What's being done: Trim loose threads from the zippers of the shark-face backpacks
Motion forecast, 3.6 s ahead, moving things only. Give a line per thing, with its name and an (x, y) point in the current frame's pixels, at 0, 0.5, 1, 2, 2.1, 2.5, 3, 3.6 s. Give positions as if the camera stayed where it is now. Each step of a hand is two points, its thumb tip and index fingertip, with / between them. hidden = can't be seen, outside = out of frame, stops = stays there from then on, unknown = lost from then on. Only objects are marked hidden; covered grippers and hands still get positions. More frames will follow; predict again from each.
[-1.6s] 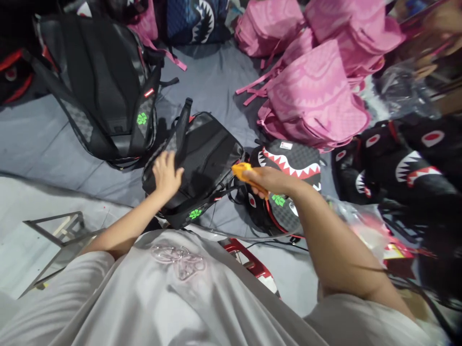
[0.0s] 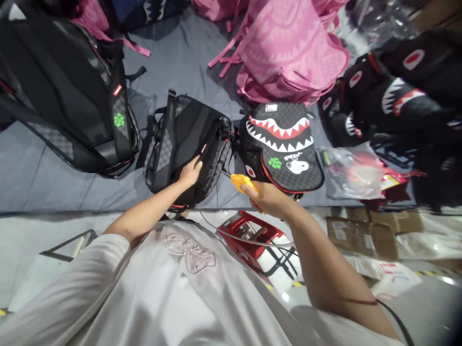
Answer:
orange air blow gun: (244, 185) (209, 214) (208, 204) (204, 232) (204, 235) (191, 223) (196, 216) (217, 240)
black checkered shark-face backpack: (189, 149) (193, 149) (195, 149) (197, 146) (194, 144) (193, 144) (210, 134) (190, 152)
left hand: (201, 164)/(200, 158) (168, 155)/(165, 148) (157, 158)/(171, 166) (159, 154)/(180, 162) (159, 153)/(180, 161) (173, 180)/(172, 165) (202, 162)/(201, 156) (193, 202)/(205, 180)
right hand: (241, 186)/(245, 198) (206, 217)/(214, 218) (204, 208)/(212, 208) unknown

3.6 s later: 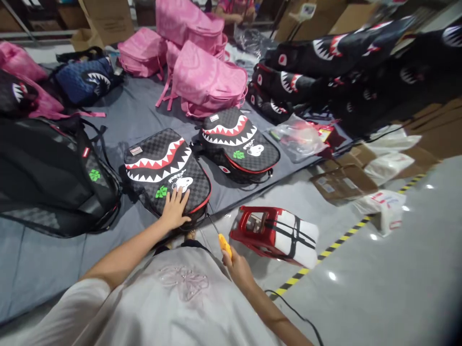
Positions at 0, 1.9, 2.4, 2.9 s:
orange air blow gun: (225, 246) hidden (200, 166) (201, 192)
left hand: (189, 220)/(190, 196) (178, 163)/(175, 171) (159, 160)/(158, 170) (167, 162)/(166, 172)

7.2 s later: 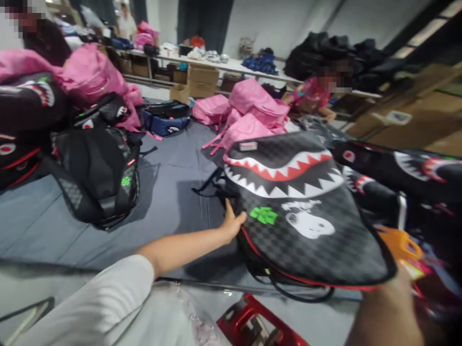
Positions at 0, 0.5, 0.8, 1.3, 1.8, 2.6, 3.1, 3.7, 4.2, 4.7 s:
orange air blow gun: hidden hidden hidden (196, 219) (182, 197) (184, 197) (202, 194) (220, 252) (211, 248) (169, 270)
black checkered shark-face backpack: (97, 173) (97, 173) (108, 183) (156, 211) (158, 219) (157, 216) (158, 214) (162, 213) (161, 213) (164, 208)

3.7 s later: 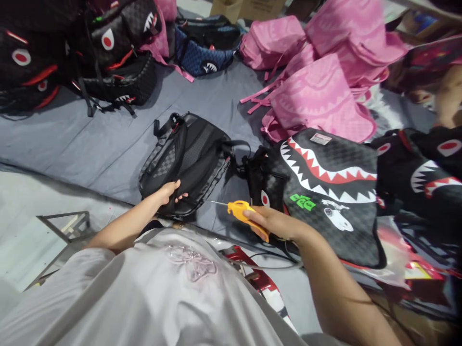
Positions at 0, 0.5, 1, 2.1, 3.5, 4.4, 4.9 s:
orange air blow gun: (244, 214) (232, 209) (186, 216) (194, 209) (182, 253) (195, 242) (201, 237)
black checkered shark-face backpack: (186, 165) (186, 165) (189, 161) (190, 160) (190, 159) (194, 157) (193, 150)
left hand: (183, 180)/(185, 186) (193, 190)/(191, 175) (157, 166)/(161, 173) (149, 162)/(165, 173) (155, 200)/(158, 177) (176, 191)/(193, 180) (185, 212)/(188, 209)
right hand: (246, 201)/(253, 213) (232, 209)/(232, 212) (183, 220)/(188, 222) (189, 213)/(197, 213) (179, 254)/(177, 258) unknown

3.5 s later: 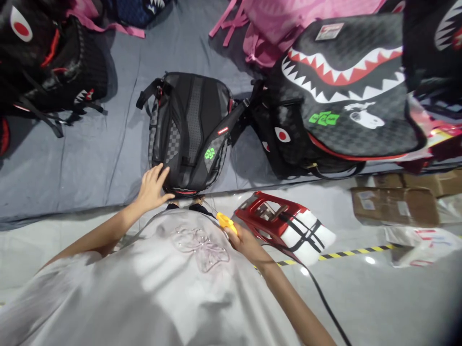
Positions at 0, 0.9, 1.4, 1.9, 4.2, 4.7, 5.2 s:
orange air blow gun: (227, 223) (232, 208) (235, 201) (241, 197) (202, 161) (234, 150) (237, 171)
black checkered shark-face backpack: (191, 133) (194, 128) (192, 120) (185, 122) (186, 109) (176, 113) (179, 113)
left hand: (176, 190)/(168, 166) (191, 172)/(203, 153) (213, 187)/(214, 182) (200, 172)/(200, 166) (205, 88)/(195, 108) (175, 89)/(171, 106) (187, 89)/(180, 107)

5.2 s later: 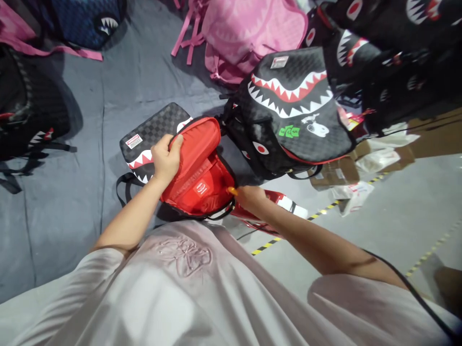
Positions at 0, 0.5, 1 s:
orange air blow gun: (232, 191) (210, 175) (201, 189)
black checkered shark-face backpack: (179, 163) (193, 158) (201, 158)
left hand: (180, 136)/(175, 151) (181, 137)/(176, 151) (202, 140)/(192, 149)
right hand: (229, 202)/(232, 203) (210, 181)/(213, 179) (204, 190)/(206, 185)

